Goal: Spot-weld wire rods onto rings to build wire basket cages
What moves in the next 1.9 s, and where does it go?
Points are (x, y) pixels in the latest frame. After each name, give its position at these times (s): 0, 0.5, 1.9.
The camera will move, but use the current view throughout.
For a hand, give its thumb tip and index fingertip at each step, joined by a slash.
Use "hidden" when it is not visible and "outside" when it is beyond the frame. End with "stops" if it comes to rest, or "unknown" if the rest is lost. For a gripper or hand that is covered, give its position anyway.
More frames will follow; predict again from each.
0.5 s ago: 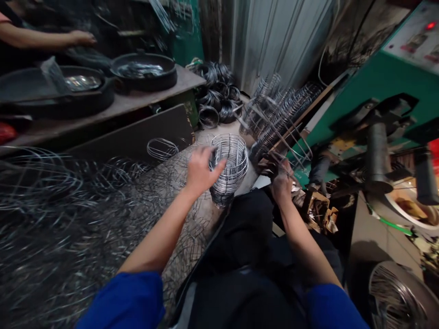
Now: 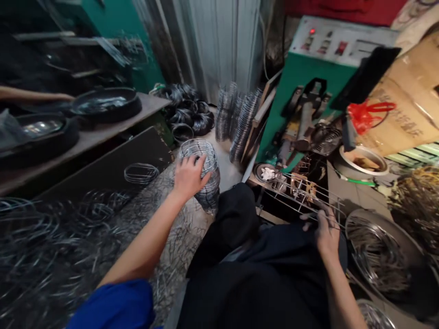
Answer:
wire basket frame: (299, 196) (327, 232) (265, 203)
left hand: (211, 170)/(206, 155) (245, 187)/(238, 173) (252, 200)/(253, 191)
right hand: (321, 210)/(313, 205) (346, 248)/(341, 253) (297, 262)/(300, 271)

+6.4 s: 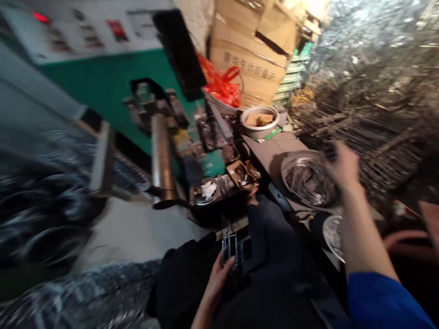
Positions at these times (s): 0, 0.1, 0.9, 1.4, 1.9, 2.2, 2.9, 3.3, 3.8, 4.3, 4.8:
wire basket frame: (230, 249) (228, 244) (220, 240) (193, 245) (186, 254) (186, 244) (187, 229) (187, 225) (185, 216) (184, 214) (188, 221)
U-shaped wire rod: hidden hidden (317, 183) (281, 198) (223, 222) (219, 225) (208, 217) (208, 211) (207, 206) (206, 204) (210, 207)
left hand: (234, 257)/(231, 247) (233, 257)/(230, 247) (227, 252)/(221, 245) (198, 260)/(189, 238) (184, 274)/(177, 246) (190, 259)/(179, 238) (191, 238)/(178, 223) (192, 232)/(180, 218) (191, 224)/(180, 211) (190, 219)/(183, 206) (190, 219)/(184, 209)

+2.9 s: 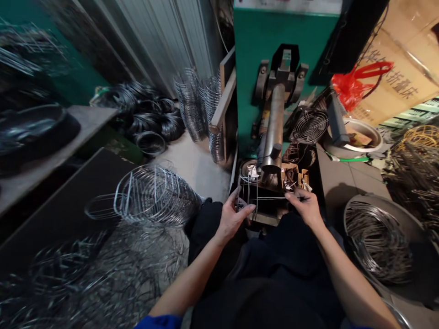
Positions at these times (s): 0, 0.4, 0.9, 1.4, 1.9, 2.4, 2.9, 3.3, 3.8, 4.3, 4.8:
wire basket frame: (249, 195) (251, 192) (252, 184) (252, 181) (252, 189) (259, 192) (261, 193) (258, 188) (255, 193) (244, 204) (245, 198)
U-shaped wire rod: (271, 198) (272, 193) (273, 188) (274, 186) (276, 191) (282, 197) (285, 194) (285, 191) (283, 200) (272, 205) (271, 192)
U-shaped wire rod: hidden hidden hidden hidden hidden hidden hidden (377, 239) (413, 232) (340, 216) (273, 201)
left hand: (254, 205)/(241, 185) (257, 201)/(244, 182) (258, 193)/(246, 176) (259, 189)/(251, 174) (260, 189)/(251, 177) (269, 195)/(253, 179) (268, 194)/(253, 178) (267, 194)/(254, 179) (264, 203)/(250, 186) (250, 212)/(239, 195) (248, 208)/(239, 194)
right hand: (286, 193)/(302, 204) (287, 189)/(301, 200) (287, 183)/(301, 193) (288, 179)/(302, 190) (294, 182)/(299, 189) (388, 292)/(388, 292) (356, 239)/(360, 238) (366, 244)/(368, 243) outside/(428, 222) unknown

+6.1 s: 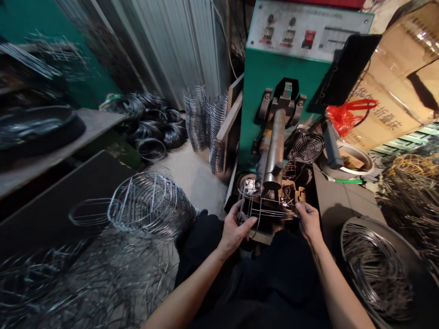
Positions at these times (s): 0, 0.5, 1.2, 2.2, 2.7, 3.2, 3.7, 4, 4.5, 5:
wire basket frame: (252, 207) (250, 212) (238, 255) (250, 211) (252, 209) (252, 207) (250, 205) (251, 202) (254, 200) (266, 307)
U-shaped wire rod: (276, 202) (277, 206) (271, 250) (274, 215) (275, 211) (273, 216) (269, 213) (269, 208) (272, 205) hidden
U-shaped wire rod: (276, 213) (276, 222) (275, 270) (274, 206) (275, 203) (273, 208) (269, 206) (269, 202) (271, 199) hidden
left hand: (255, 218)/(245, 201) (254, 230)/(244, 212) (238, 247)/(235, 235) (249, 228)/(238, 206) (251, 222)/(241, 200) (252, 218)/(244, 199) (251, 216)/(242, 198) (252, 210)/(244, 194) (255, 204)/(247, 190) (239, 289)/(238, 285)
right hand: (296, 203)/(304, 216) (300, 211)/(303, 221) (292, 249)/(288, 239) (288, 206)/(296, 218) (289, 201)/(295, 212) (288, 211)/(290, 217) (277, 206)/(281, 213) (277, 201)/(282, 207) (279, 197)/(284, 203) (304, 246)/(298, 251)

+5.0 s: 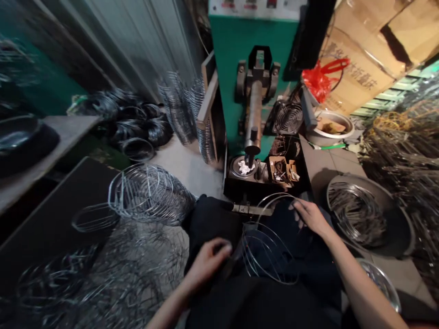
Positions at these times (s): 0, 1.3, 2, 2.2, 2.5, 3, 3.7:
wire basket frame: (264, 249) (262, 247) (259, 240) (261, 239) (262, 237) stops
left hand: (240, 239)/(240, 238) (239, 203)/(245, 196) (241, 183)/(244, 184) (238, 178)/(241, 182) (237, 174)/(239, 179) stops
right hand: (292, 200)/(288, 207) (277, 205)/(272, 196) (267, 182)/(265, 177) (266, 177)/(264, 173) (266, 174)/(264, 173) (265, 172)/(261, 170) (264, 172)/(260, 168)

